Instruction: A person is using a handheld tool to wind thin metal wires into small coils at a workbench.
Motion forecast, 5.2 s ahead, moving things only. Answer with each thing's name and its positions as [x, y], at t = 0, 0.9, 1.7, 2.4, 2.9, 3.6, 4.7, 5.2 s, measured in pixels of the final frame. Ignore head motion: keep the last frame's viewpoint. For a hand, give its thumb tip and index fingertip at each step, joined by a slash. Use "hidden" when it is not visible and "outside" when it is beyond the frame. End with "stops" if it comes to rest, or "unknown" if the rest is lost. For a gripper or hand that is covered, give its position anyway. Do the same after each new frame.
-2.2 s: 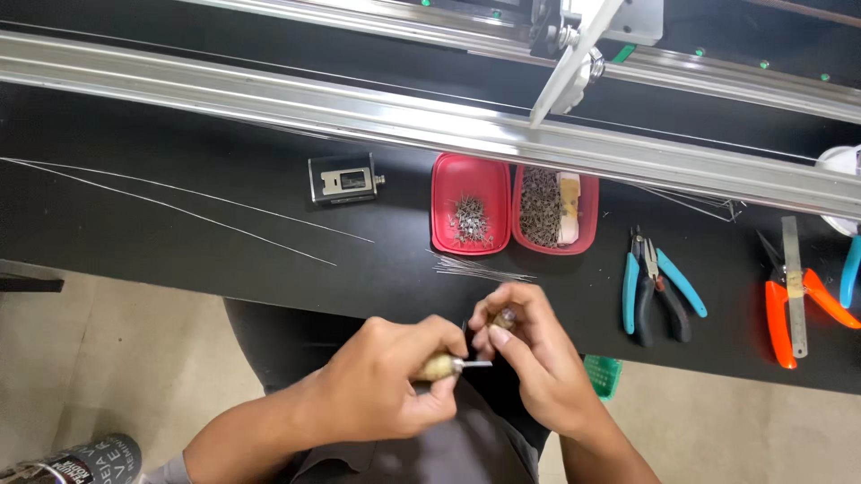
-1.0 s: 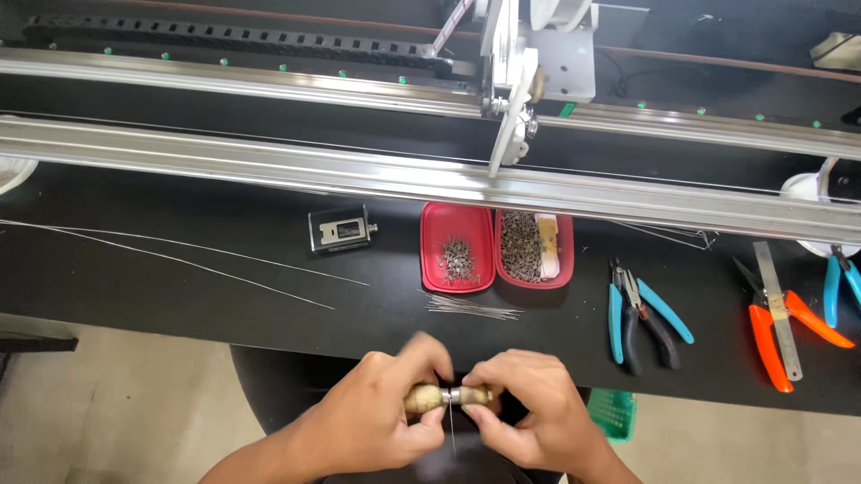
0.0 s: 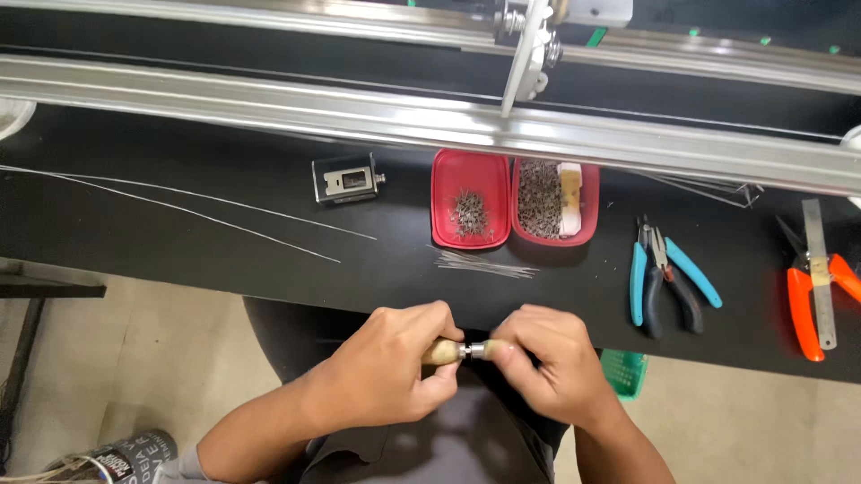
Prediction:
wooden-handled tool with thin metal rod: [444, 352] [419, 278] [454, 349] [441, 357] [438, 351] [456, 361] [466, 361] [444, 296]
wooden winding handle with metal collar: [491, 350] hidden [531, 334] [520, 341] [511, 348] [504, 360] [509, 353] [562, 314]
short thin metal wire: hidden hidden [496, 301] [480, 334] [468, 360] [478, 329] [490, 361] [477, 285]
left hand: [450, 364]/[447, 344] [434, 289]/[439, 251] [466, 367]/[462, 340] [455, 372]/[461, 357] [450, 369]/[458, 356] [464, 377]/[471, 353] [464, 359]/[458, 358] [450, 309]/[467, 292]
right hand: [494, 343]/[495, 357] [503, 265]/[499, 266] [485, 329]/[489, 340] [505, 362]/[495, 360] [516, 355]/[509, 345] [494, 364]/[499, 358] [523, 343]/[526, 366] [530, 296]/[521, 287]

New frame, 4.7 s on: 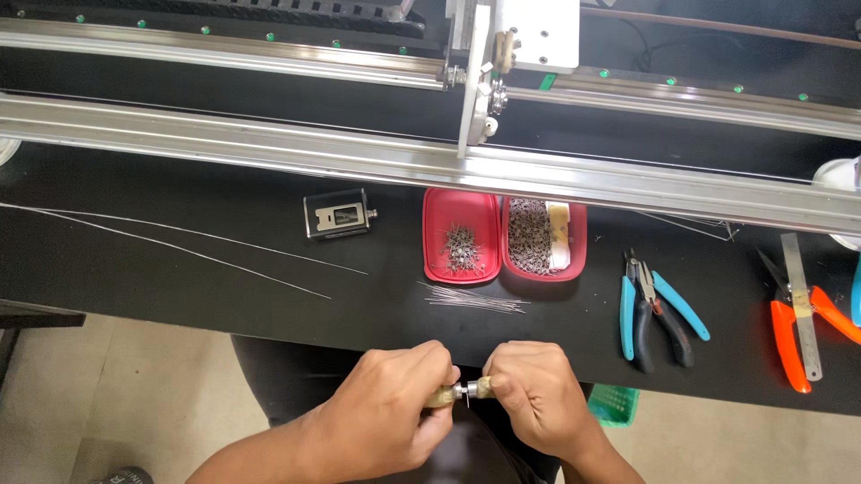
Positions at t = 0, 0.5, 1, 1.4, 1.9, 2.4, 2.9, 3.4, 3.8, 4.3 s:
wooden-handled tool with thin metal rod: [443, 395] [422, 327] [414, 321] [428, 382] [435, 392] [434, 395] [418, 401] [428, 405] [448, 402] [449, 399]
wooden winding handle with metal collar: [486, 387] [540, 346] [541, 366] [542, 384] [516, 386] [514, 390] [506, 361] [482, 415] [498, 396] [498, 390]
short thin metal wire: [467, 395] [454, 317] hidden hidden hidden hidden hidden hidden hidden hidden
short thin metal wire: hidden hidden hidden [513, 355] [483, 342] [471, 350] [451, 369] [461, 424] [473, 410] [478, 417]
left hand: [441, 393]/[435, 392] [428, 340]/[444, 324] [428, 333]/[427, 310] [443, 401]/[442, 381] [451, 413]/[447, 384] [448, 414]/[440, 387] [432, 415]/[443, 389] [438, 423]/[454, 410] [449, 415]/[454, 405] [452, 409]/[462, 397]
right hand: [498, 377]/[504, 400] [508, 328]/[500, 318] [499, 305]/[500, 300] [502, 365]/[500, 370] [471, 376]/[473, 386] [463, 379]/[469, 389] [494, 368]/[487, 353] [493, 414]/[467, 393] [498, 397]/[491, 382] [505, 387]/[501, 388]

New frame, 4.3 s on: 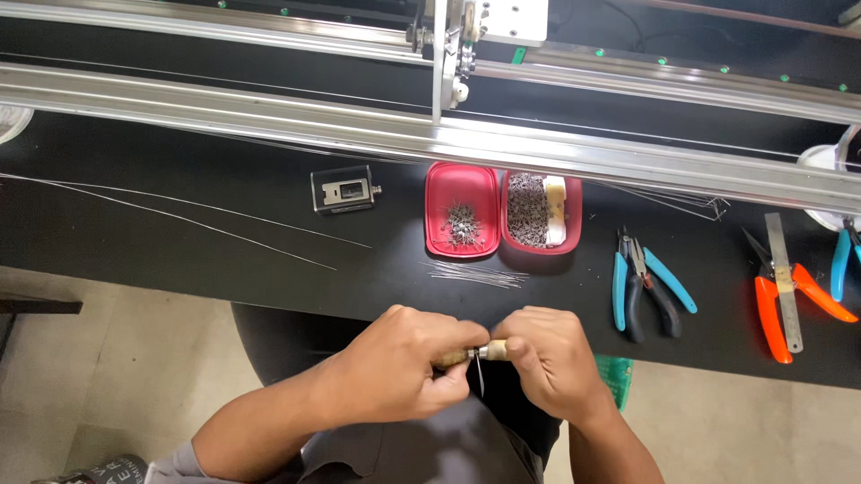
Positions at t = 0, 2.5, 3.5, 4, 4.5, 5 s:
wooden-handled tool with thin metal rod: [453, 358] [435, 267] [418, 294] [429, 309] [450, 330] [447, 357]
wooden winding handle with metal collar: [499, 350] hidden [543, 324] [534, 341] [563, 343] [524, 351]
short thin metal wire: hidden hidden hidden [485, 310] [538, 307] [487, 312]
left hand: [456, 367]/[466, 355] [446, 276]/[467, 257] [457, 296]/[454, 274] [470, 307]/[469, 308] [462, 344]/[459, 328] [462, 375]/[454, 346]
right hand: [506, 344]/[501, 349] [605, 299]/[595, 286] [520, 294]/[518, 296] [490, 320]/[493, 311] [509, 328]/[508, 331] [477, 351]/[480, 358]

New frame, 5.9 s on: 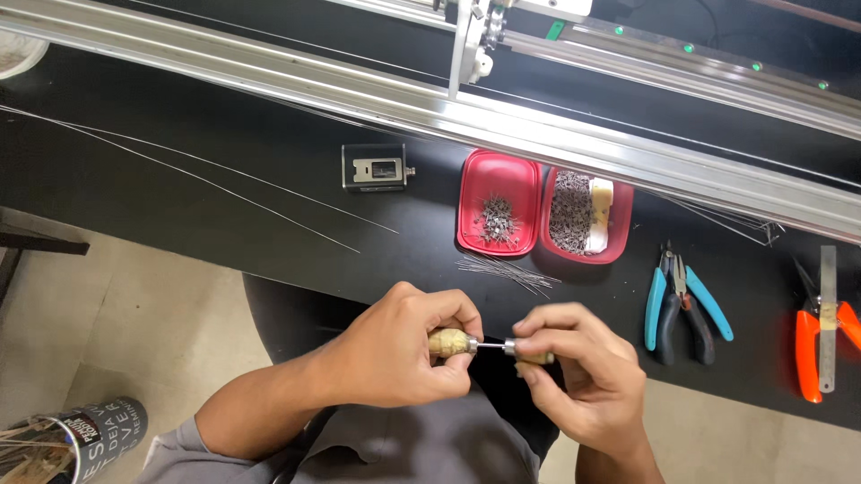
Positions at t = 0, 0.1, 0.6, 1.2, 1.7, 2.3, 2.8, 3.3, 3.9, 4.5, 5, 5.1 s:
wooden-handled tool with thin metal rod: [452, 343] [455, 346] [466, 362] [464, 363] [471, 354] [451, 266] [440, 293] [451, 304] [476, 337] [470, 340] [478, 350] [482, 353]
wooden winding handle with metal collar: [530, 351] [514, 350] [516, 358] [513, 359] [514, 352] hidden hidden hidden [561, 340] [557, 317] [528, 356] [529, 359]
short thin metal wire: [501, 353] [500, 359] [498, 389] [490, 360] [495, 358] hidden hidden hidden hidden hidden hidden hidden
short thin metal wire: hidden hidden hidden hidden hidden hidden hidden hidden [537, 300] [519, 343] [502, 385] [515, 382]
left hand: [457, 365]/[466, 347] [460, 367]/[469, 350] [464, 371]/[465, 365] [466, 374]/[466, 365] [470, 359]/[470, 347] [460, 273]/[489, 253] [451, 305]/[444, 288] [462, 321]/[462, 300] [488, 357]/[486, 331] [477, 358]/[491, 340] [479, 368]/[490, 357] [482, 372]/[496, 347]
right hand: [523, 365]/[521, 348] [521, 360]/[510, 341] [529, 360]/[511, 352] [522, 366]/[507, 347] [532, 343]/[527, 368] [532, 292]/[538, 269] [535, 282]/[539, 278] [543, 280]/[543, 277] [513, 325]/[513, 334] [546, 325]/[542, 305] [535, 350]/[521, 330] [534, 353]/[523, 334]

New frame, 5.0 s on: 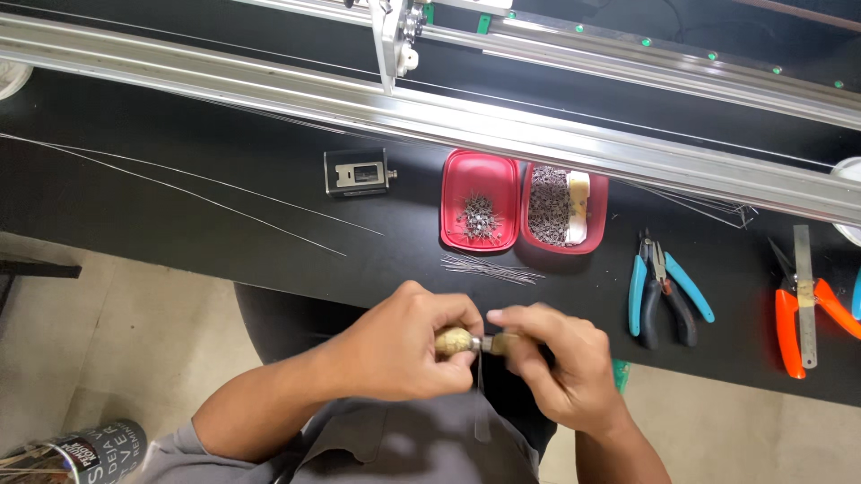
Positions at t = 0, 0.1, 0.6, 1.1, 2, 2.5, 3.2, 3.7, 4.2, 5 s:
wooden-handled tool with thin metal rod: [456, 342] [459, 344] [463, 347] [462, 340] [438, 262] [441, 300] [467, 338] [453, 331] [466, 349] [470, 347]
wooden winding handle with metal collar: [504, 344] [506, 348] [509, 343] [505, 342] hidden hidden [546, 331] [529, 341] [510, 352] [513, 346]
short thin metal wire: [480, 374] [493, 371] [487, 373] [488, 350] hidden hidden hidden hidden hidden hidden
short thin metal wire: hidden hidden hidden hidden hidden hidden [507, 296] [499, 327] [491, 362] [495, 371]
left hand: [458, 359]/[468, 347] [461, 363]/[473, 337] [464, 359]/[479, 338] [464, 355]/[477, 325] [445, 276]/[472, 253] [453, 321]/[455, 297] [476, 357]/[475, 332] [461, 349]/[470, 337] [472, 364]/[481, 348] [471, 365]/[480, 332]
right hand: [511, 338]/[496, 320] [511, 342]/[500, 324] [524, 331]/[512, 347] [511, 335]/[508, 339] [528, 285]/[523, 273] [535, 275]/[530, 277] [499, 316]/[502, 329] [535, 325]/[520, 315] [517, 346]/[505, 321] [524, 339]/[516, 356]

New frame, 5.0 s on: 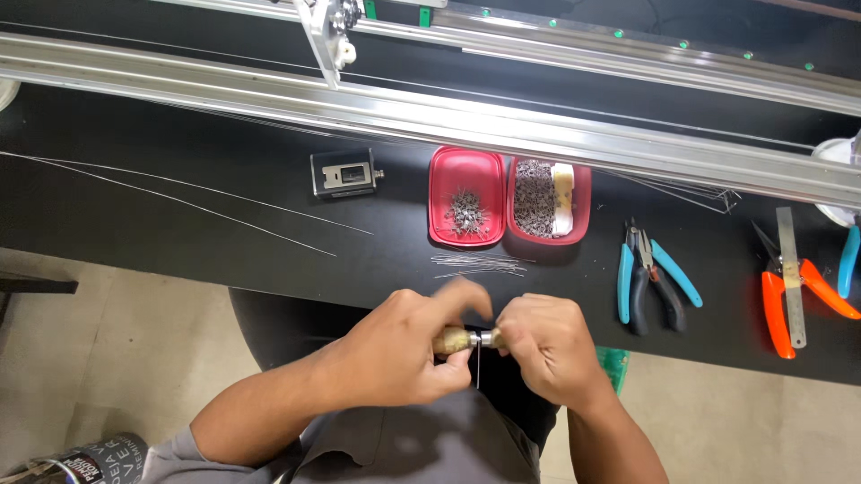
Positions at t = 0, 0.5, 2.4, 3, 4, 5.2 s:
wooden-handled tool with thin metal rod: [453, 340] [447, 340] [410, 257] [417, 259] [434, 276] [447, 290]
wooden winding handle with metal collar: [496, 337] [498, 335] hidden hidden hidden [581, 305]
short thin metal wire: [479, 363] [472, 335] hidden hidden hidden hidden
left hand: [455, 358]/[463, 325] [450, 351]/[438, 347] [420, 265]/[446, 208] [431, 271]/[426, 254] [449, 273]/[456, 248] [461, 305]/[467, 281]
right hand: [506, 330]/[501, 347] [493, 341]/[498, 323] outside [488, 256]/[497, 254] unknown

